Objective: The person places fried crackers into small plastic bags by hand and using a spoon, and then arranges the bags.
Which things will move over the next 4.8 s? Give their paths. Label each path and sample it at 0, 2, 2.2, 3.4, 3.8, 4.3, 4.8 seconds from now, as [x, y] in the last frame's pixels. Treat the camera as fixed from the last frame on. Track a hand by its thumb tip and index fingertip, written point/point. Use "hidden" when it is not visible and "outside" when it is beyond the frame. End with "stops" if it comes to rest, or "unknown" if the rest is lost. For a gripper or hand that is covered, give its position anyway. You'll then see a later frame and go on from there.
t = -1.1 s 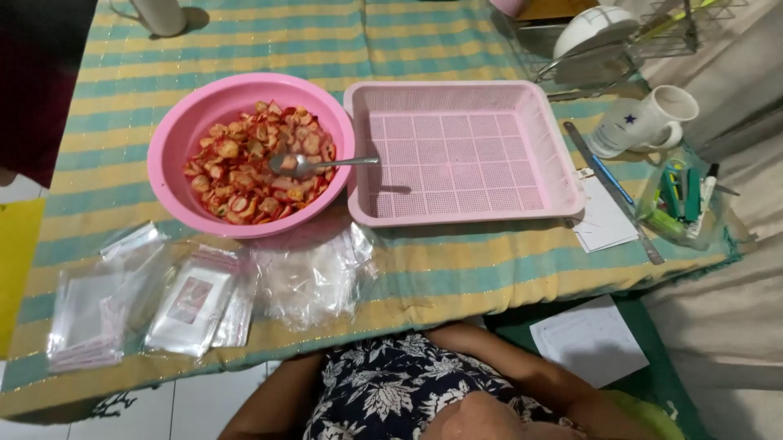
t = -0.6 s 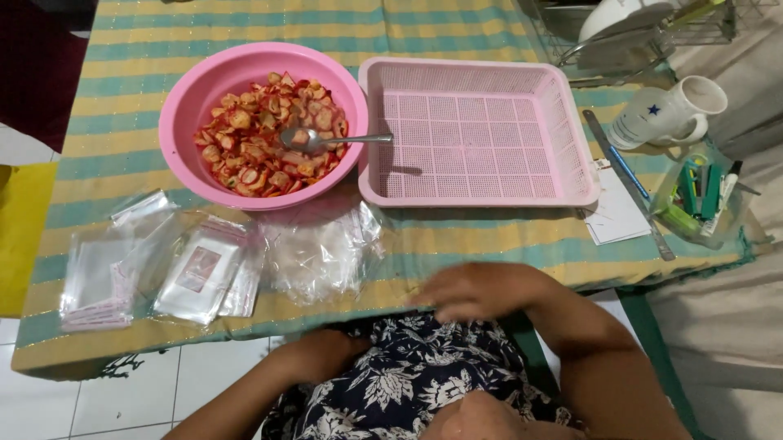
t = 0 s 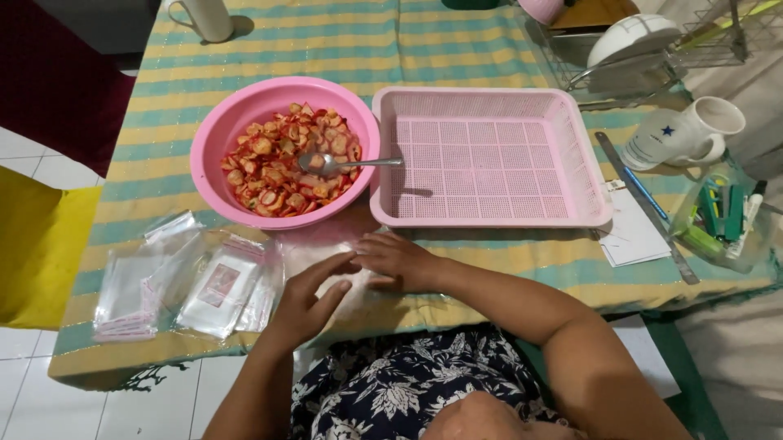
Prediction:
loose pile of clear plastic bags: [328, 269] [328, 269] [328, 269] [328, 269] [349, 270] stops
right hand: [365, 289]/[351, 263] [376, 246]/[364, 240] [387, 244]/[367, 235] [400, 233]/[401, 227] [381, 256]/[377, 250] [400, 239]/[395, 226] [401, 227]/[401, 217]

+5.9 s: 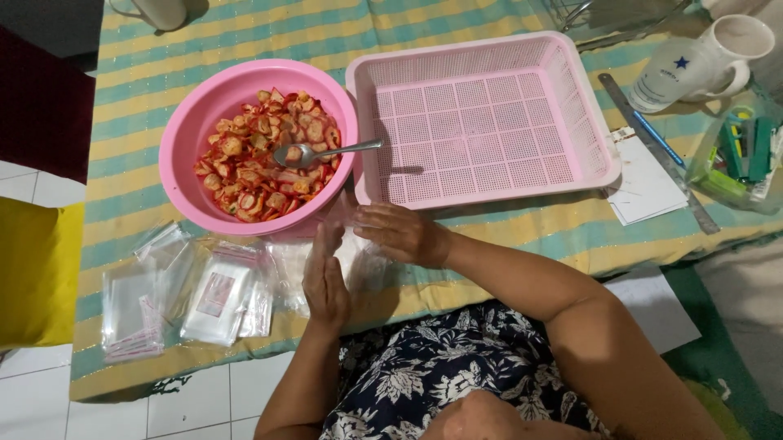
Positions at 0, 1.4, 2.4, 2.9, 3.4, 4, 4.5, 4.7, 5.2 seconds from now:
small clear plastic bag: hidden [349, 246] [349, 248] [356, 250] [354, 247] [354, 248] [341, 241] [339, 225] [299, 142]
left hand: [328, 260]/[322, 223] [343, 242]/[349, 244] [343, 245]/[346, 247] [358, 257]/[342, 231] [354, 250]/[361, 250] [348, 246]/[354, 251] [328, 243]/[331, 244] [340, 220]/[342, 223] [316, 145]/[319, 141]
right hand: [369, 250]/[353, 234] [370, 242]/[363, 221] [371, 235]/[369, 234] [373, 233]/[371, 231] [372, 233]/[369, 230] [372, 235]/[372, 238] [373, 246]/[367, 227] [371, 236]/[361, 210] [358, 158]/[335, 137]

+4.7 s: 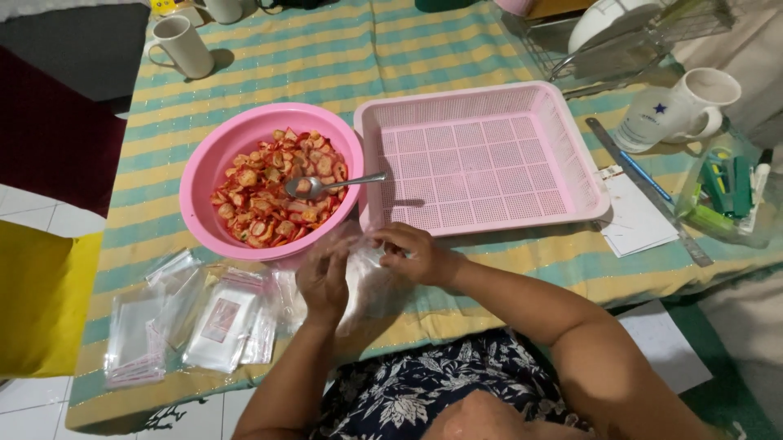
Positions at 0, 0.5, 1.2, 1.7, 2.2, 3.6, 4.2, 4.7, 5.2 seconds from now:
small clear plastic bag: [349, 249] [315, 174] [328, 168] [338, 176] [342, 189] [400, 231] [389, 251] [356, 240] [264, 173]
left hand: [350, 245]/[351, 248] [331, 176]/[333, 173] [361, 183]/[362, 176] [347, 175]/[325, 152] [314, 176]/[299, 144] [385, 226]/[400, 195] [393, 259]/[414, 239] [341, 245]/[364, 228] [230, 153]/[209, 130]
right hand: [378, 260]/[370, 236] [368, 188]/[348, 170] [372, 192]/[350, 162] [370, 199]/[363, 145] [346, 222]/[325, 191] [446, 128]/[422, 131] [451, 123]/[432, 124] [394, 153]/[394, 130] [337, 178]/[324, 149]

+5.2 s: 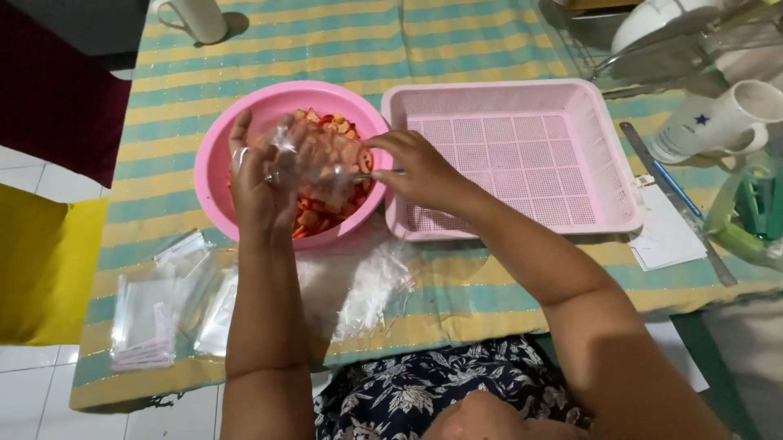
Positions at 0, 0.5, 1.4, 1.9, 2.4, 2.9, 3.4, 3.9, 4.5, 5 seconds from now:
small clear plastic bag: [300, 165] [276, 156] [254, 154] [307, 161] [332, 173] hidden hidden hidden hidden hidden
small clear plastic bag: hidden hidden [356, 276] [392, 201] [406, 212] [433, 270] [450, 280] [466, 242] [360, 262] hidden
left hand: [267, 142]/[243, 113] [239, 143]/[213, 118] [234, 146]/[214, 124] [308, 150]/[287, 124] [336, 158]/[323, 122] [330, 256]/[320, 235] [332, 288]/[310, 251] [349, 288]/[333, 256] [354, 285]/[341, 255] [350, 281]/[342, 251]
right hand: [378, 176]/[367, 144] [336, 177]/[327, 163] [379, 274]/[355, 266] [399, 220]/[387, 207] [419, 228]/[414, 193] [409, 291]/[401, 268] [457, 279]/[470, 245] [502, 247]/[493, 242] [369, 259]/[363, 255] [379, 315]/[359, 286]

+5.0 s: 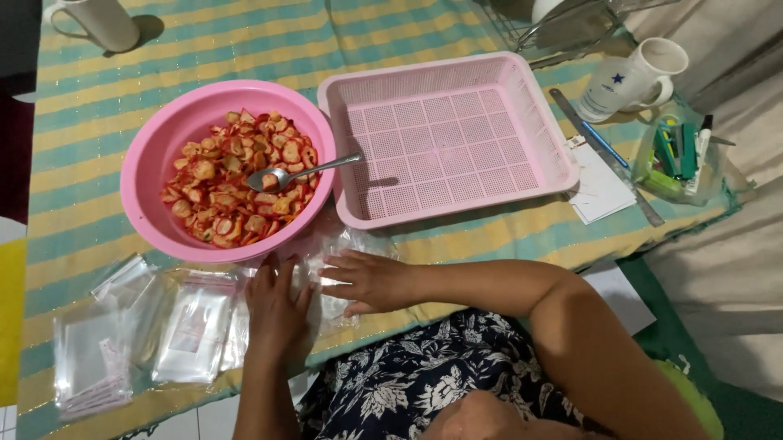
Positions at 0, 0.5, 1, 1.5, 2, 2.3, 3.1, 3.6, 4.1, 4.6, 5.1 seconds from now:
pink bowl of fried crackers: [228, 171] [228, 171] [228, 173] [251, 159] [274, 157] stops
pink mesh tray: [445, 141] [445, 141] [440, 146] [466, 152] [481, 150] stops
loose pile of clear plastic bags: [321, 287] [321, 287] [321, 287] [321, 287] [321, 287] [321, 287] [335, 290] [359, 286] [361, 282] [339, 290] [339, 290]
left hand: [311, 286]/[297, 258] [264, 278]/[258, 268] [201, 247]/[169, 241] [241, 225]/[214, 191] [246, 213]/[215, 193] [211, 221]/[183, 218] [318, 271]/[286, 253] [358, 267]/[338, 247] [331, 272]/[331, 259] [289, 275]/[283, 257] [188, 313]/[165, 317]
right hand: [345, 315]/[319, 290] [400, 242]/[389, 216] [493, 208]/[478, 196] [525, 206]/[507, 203] [520, 210]/[510, 203] [509, 223]/[514, 205] [387, 305]/[365, 268] [413, 288]/[402, 258] [414, 285]/[406, 257] [414, 279]/[416, 271] [418, 282]/[412, 263]

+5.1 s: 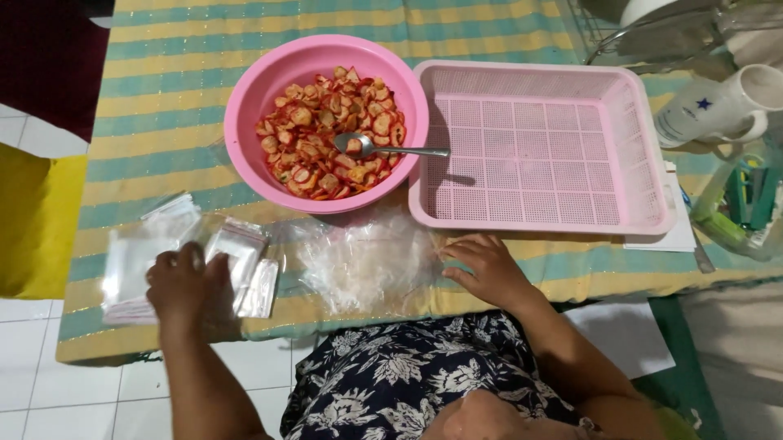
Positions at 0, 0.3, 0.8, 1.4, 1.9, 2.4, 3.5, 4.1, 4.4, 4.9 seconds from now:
stack of clear bags with pink strips: [139, 269] [175, 258] [183, 263] [190, 272] stops
stack of clear bags with a label: [237, 263] [260, 272] [266, 276] [256, 289] stops
small clear plastic bag: [224, 152] [224, 152] [224, 152] [225, 152] [226, 175] [223, 233] hidden hidden hidden hidden
small clear plastic bag: hidden hidden hidden hidden hidden hidden [373, 256] [378, 231] [385, 201] [389, 162]
left hand: [222, 254]/[202, 253] [260, 252]/[238, 254] [255, 231]/[226, 217] [262, 183]/[251, 162] [204, 163]/[214, 162] [206, 250]/[212, 238] [302, 257]/[299, 244] [385, 220]/[386, 212] [362, 184]/[365, 188] [369, 136]/[371, 140]
right hand: [444, 272]/[442, 252] [444, 267]/[443, 250] [450, 260]/[448, 247] [454, 257]/[453, 249] [458, 257]/[456, 250] [455, 254]/[454, 245] [418, 262]/[410, 255] [400, 249]/[393, 233] [449, 188]/[431, 170] [421, 166]/[417, 132]

